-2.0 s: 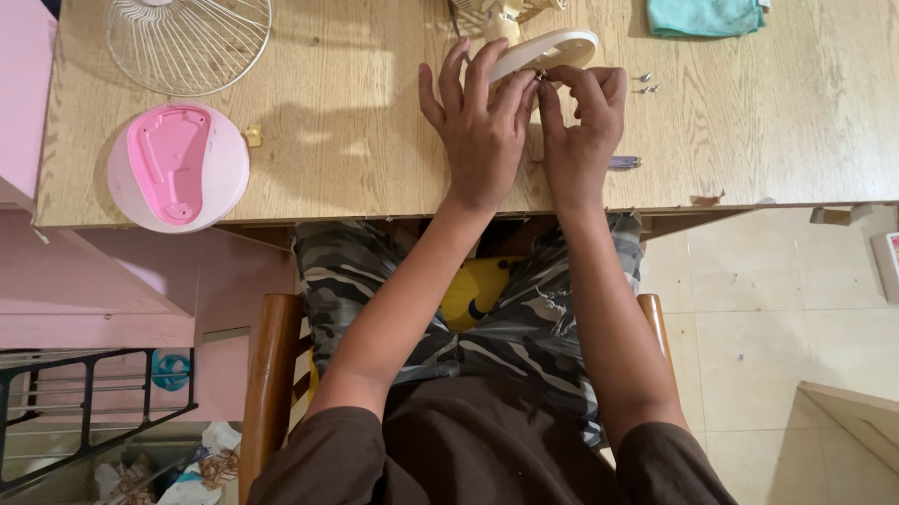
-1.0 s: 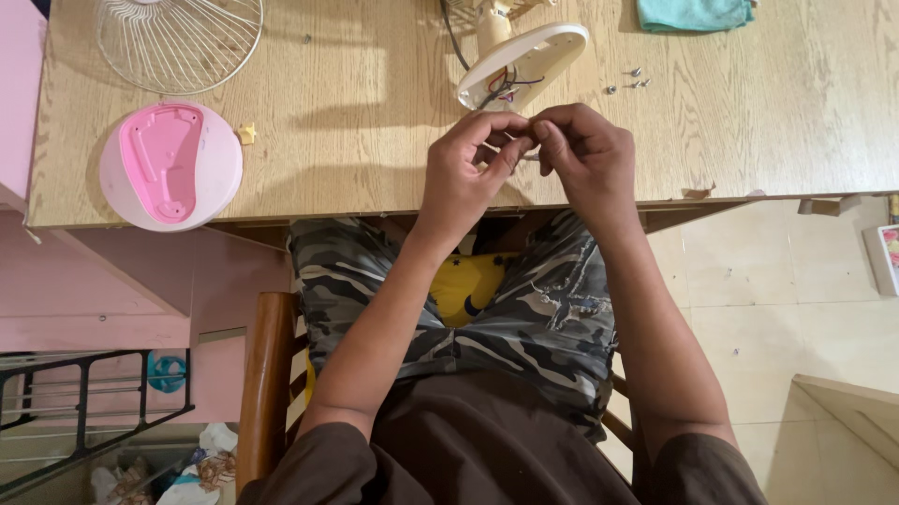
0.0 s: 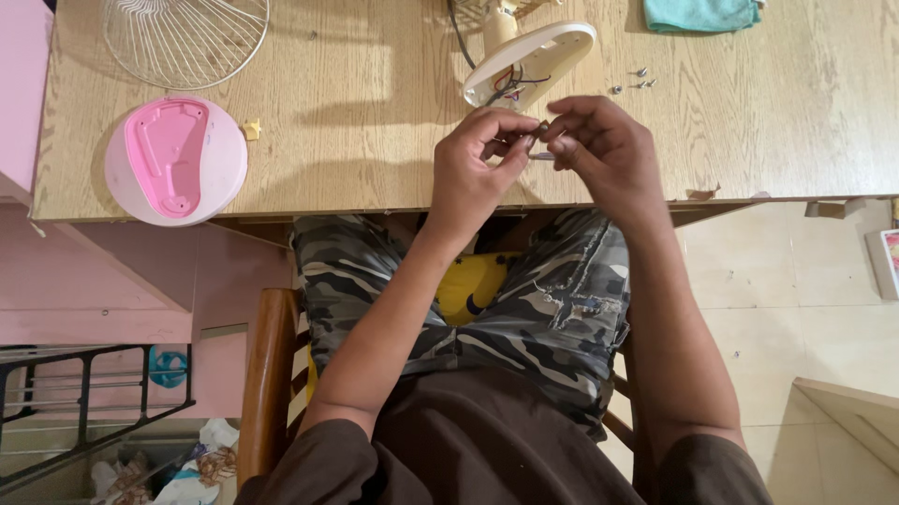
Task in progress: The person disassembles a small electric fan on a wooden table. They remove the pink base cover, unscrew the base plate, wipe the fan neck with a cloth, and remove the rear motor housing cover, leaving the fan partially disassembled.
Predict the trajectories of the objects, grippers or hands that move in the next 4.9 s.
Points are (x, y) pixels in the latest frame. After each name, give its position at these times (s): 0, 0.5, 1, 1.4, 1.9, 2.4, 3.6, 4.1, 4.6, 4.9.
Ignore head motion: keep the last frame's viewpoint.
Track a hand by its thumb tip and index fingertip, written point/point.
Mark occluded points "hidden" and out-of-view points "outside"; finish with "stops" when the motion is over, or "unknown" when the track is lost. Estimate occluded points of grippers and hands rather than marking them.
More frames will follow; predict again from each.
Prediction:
small cream electric fan with pink blades: (504, 31) (504, 31) (504, 31) (504, 31) (504, 31) (504, 31) (504, 31) (497, 11) outside outside
small metal switch piece: (542, 130) (564, 138) (692, 120) (716, 72) (705, 68) (696, 69) (683, 72) stops
left hand: (527, 146)/(534, 126) (555, 142)/(555, 124) (652, 137)/(672, 109) (699, 77)/(708, 64) (692, 69)/(698, 60) (681, 73)/(689, 59) (493, 82)/(503, 64) (483, 76)/(486, 51) outside outside
right hand: (554, 138)/(554, 115) (572, 147)/(577, 129) (707, 135)/(713, 120) (734, 83)/(743, 65) (727, 73)/(728, 60) (714, 79)/(721, 59) (595, 85)/(605, 40) (562, 51)/(551, 36) outside outside

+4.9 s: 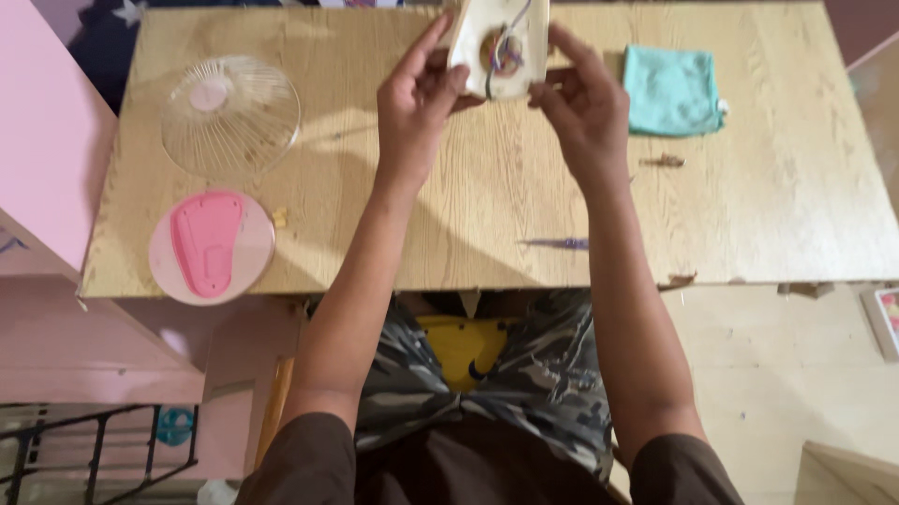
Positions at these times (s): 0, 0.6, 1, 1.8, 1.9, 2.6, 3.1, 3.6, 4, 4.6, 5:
small cream electric fan with pink blades: (499, 39) (494, 40) (492, 34) (509, 83) (505, 83) (511, 87) stops
teal cloth: (673, 91) (673, 91) (673, 91) (673, 91) (673, 91) (673, 91) (673, 91) (690, 94) (775, 80) (627, 195) (606, 187)
left hand: (463, 71)/(452, 23) (486, 116)/(462, 38) (484, 110)/(456, 39) (490, 169)/(493, 159) (490, 168)/(491, 160) (518, 174)/(530, 145) (659, 120)/(661, 98) (655, 101)/(663, 83) (731, 109)/(751, 96) (533, 152)/(522, 120) (527, 146)/(526, 123)
right hand: (530, 89)/(550, 28) (523, 117)/(548, 48) (521, 113)/(545, 49) (554, 164)/(571, 154) (553, 159)/(568, 152) (581, 161)/(587, 144) (751, 114)/(751, 105) (701, 117)/(719, 117) (805, 101)/(808, 76) (629, 195)/(635, 175) (605, 184)/(606, 178)

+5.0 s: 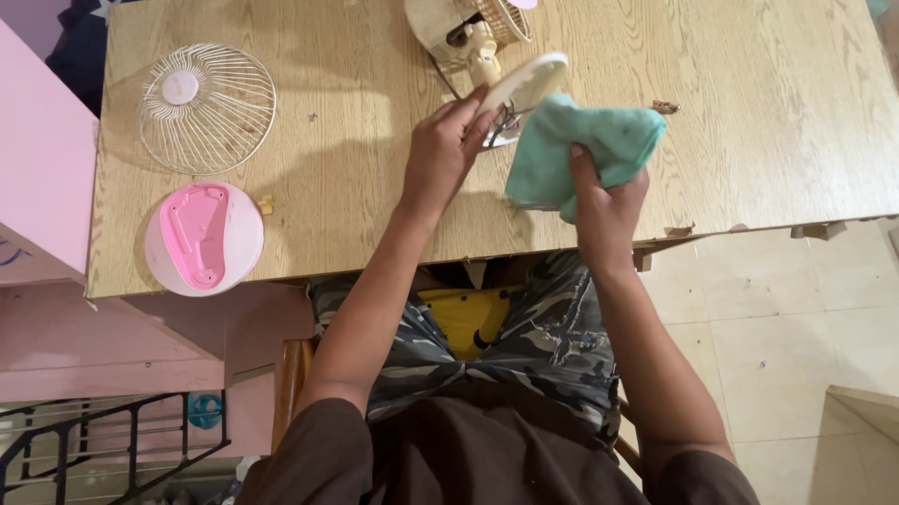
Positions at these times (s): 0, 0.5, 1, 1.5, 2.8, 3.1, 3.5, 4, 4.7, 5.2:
small cream electric fan with pink blades: (483, 56) (469, 39) (464, 26) (466, 30) (466, 41) (473, 39) (471, 49) (480, 56) (467, 52) (453, 48)
teal cloth: (582, 151) (549, 72) (481, 71) (481, 93) (475, 106) (488, 92) (596, 49) (687, 46) (624, 55) (493, 63)
left hand: (494, 114)/(492, 90) (475, 73)/(472, 45) (458, 70)/(466, 38) (468, 101)/(457, 35) (467, 127)/(461, 62) (473, 123)/(466, 60) (463, 112)/(453, 54) (450, 107)/(450, 58) (437, 100)/(432, 52) (433, 95)/(429, 47)
right hand: (576, 149)/(578, 142) (544, 71)/(546, 71) (469, 98)/(475, 83) (471, 111)/(469, 59) (471, 113)/(465, 91) (475, 98)/(487, 79) (583, 74)/(579, 71) (700, 46)/(707, 17) (623, 64)/(626, 48) (498, 81)/(488, 42)

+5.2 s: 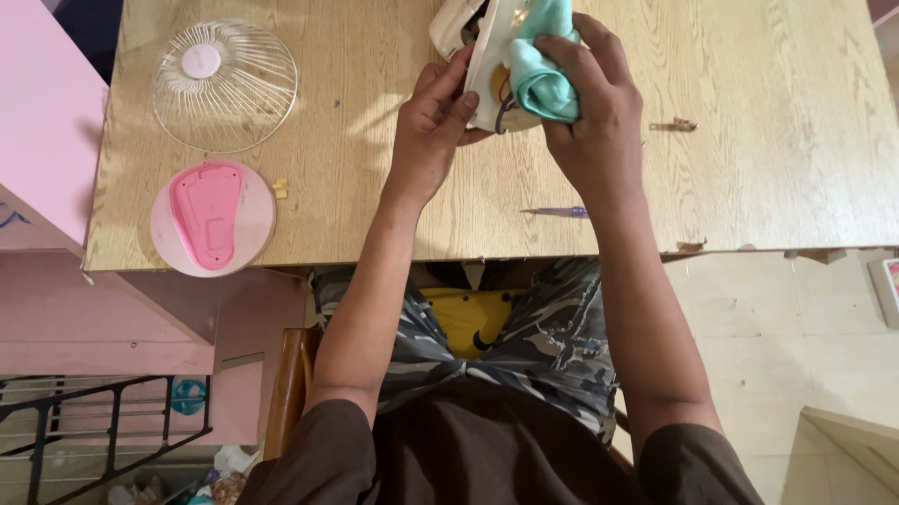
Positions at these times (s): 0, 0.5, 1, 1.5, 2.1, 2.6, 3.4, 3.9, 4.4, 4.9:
small cream electric fan with pink blades: (489, 49) (498, 54) (499, 53) (487, 51) (485, 45) (491, 44) (485, 44) (498, 60) (496, 62) (498, 71)
teal cloth: (544, 67) (551, 67) (541, 78) (520, 65) (530, 62) (481, 104) (517, 78) (688, 64) (707, 94) (747, 84)
left hand: (476, 94)/(475, 45) (483, 115)/(487, 65) (485, 117)/(484, 64) (492, 120)/(495, 78) (473, 108)/(470, 58) (466, 120)/(467, 66) (474, 113)/(467, 60) (471, 122)/(473, 69) (462, 140)/(476, 103) (460, 152)/(478, 116)
right hand: (544, 86)/(542, 47) (541, 75)/(550, 44) (535, 91)/(547, 80) (522, 55)/(530, 21) (505, 64)/(528, 44) (487, 105)/(481, 74) (529, 99)/(531, 69) (687, 61)/(687, 46) (706, 93)/(750, 65) (746, 89)/(786, 56)

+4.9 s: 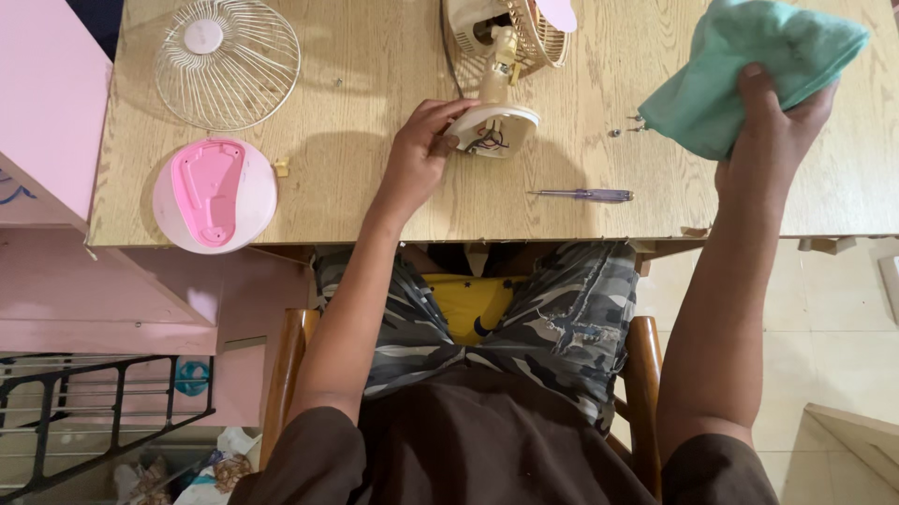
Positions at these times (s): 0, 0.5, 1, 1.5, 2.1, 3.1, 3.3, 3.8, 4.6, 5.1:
small cream electric fan with pink blades: (500, 59) (502, 60) (502, 60) (502, 60) (502, 60) (504, 61) (506, 64) (506, 69) (502, 74) (513, 79)
teal cloth: (751, 70) (674, 143) (682, 166) (758, 47) (732, 37) (709, 39) stops
left hand: (459, 139)/(477, 102) (594, 189)/(583, 154) (636, 166)/(637, 159) (688, 63)/outside (709, 74)/(726, 42) (499, 164)/(465, 103) (479, 155)/(478, 107) (469, 159)/(482, 118) (419, 94)/(426, 75) (469, 35)/(466, 2)
right hand: (750, 75)/(793, 40) (691, 135)/(708, 106) (728, 139)/(750, 126) (790, 57)/(798, 28) (763, 72)/(755, 54) (529, 144)/(539, 118) (534, 142)/(540, 126) (538, 158)/(549, 130) (580, 95)/(573, 95) (533, 82)/(560, 61)

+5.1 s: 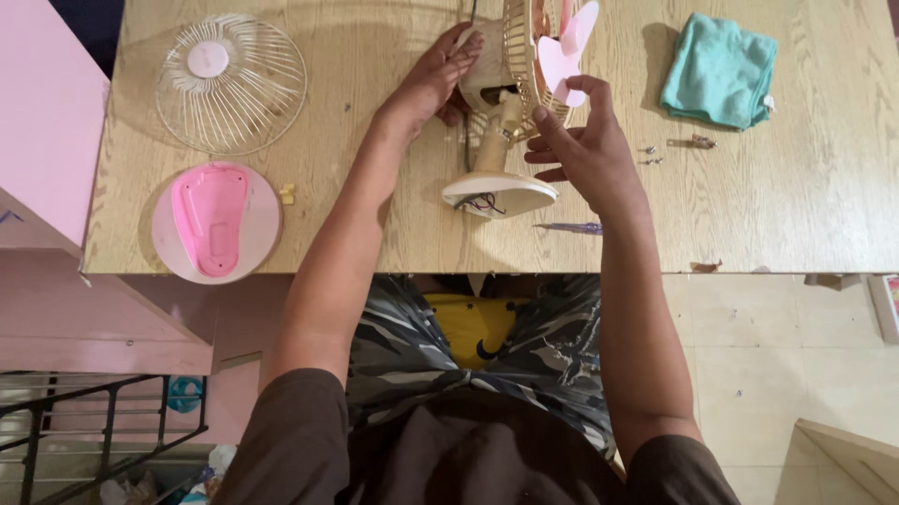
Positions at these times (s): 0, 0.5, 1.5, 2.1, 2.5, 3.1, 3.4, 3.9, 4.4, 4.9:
small cream electric fan with pink blades: (514, 98) (520, 86) (498, 69) (505, 66) (504, 78) (502, 78) (503, 78) (502, 79) (494, 77) (504, 72)
left hand: (469, 52)/(465, 17) (486, 66)/outside (526, 176)/(491, 130) (525, 160)/(492, 96) (492, 155)/(486, 105) (500, 122)/(498, 83) (501, 111)/(506, 86) (506, 108)/(509, 79) (502, 103)/(506, 85) (511, 99)/(506, 82)
right hand: (537, 110)/(564, 86) (544, 113)/(572, 70) (501, 85)/(492, 70) (516, 97)/(518, 68) (588, 126)/(593, 89) (536, 125)/(536, 94) (524, 109)/(534, 93) (521, 101)/(534, 87) (504, 99)/(523, 88) (521, 88)/(539, 90)

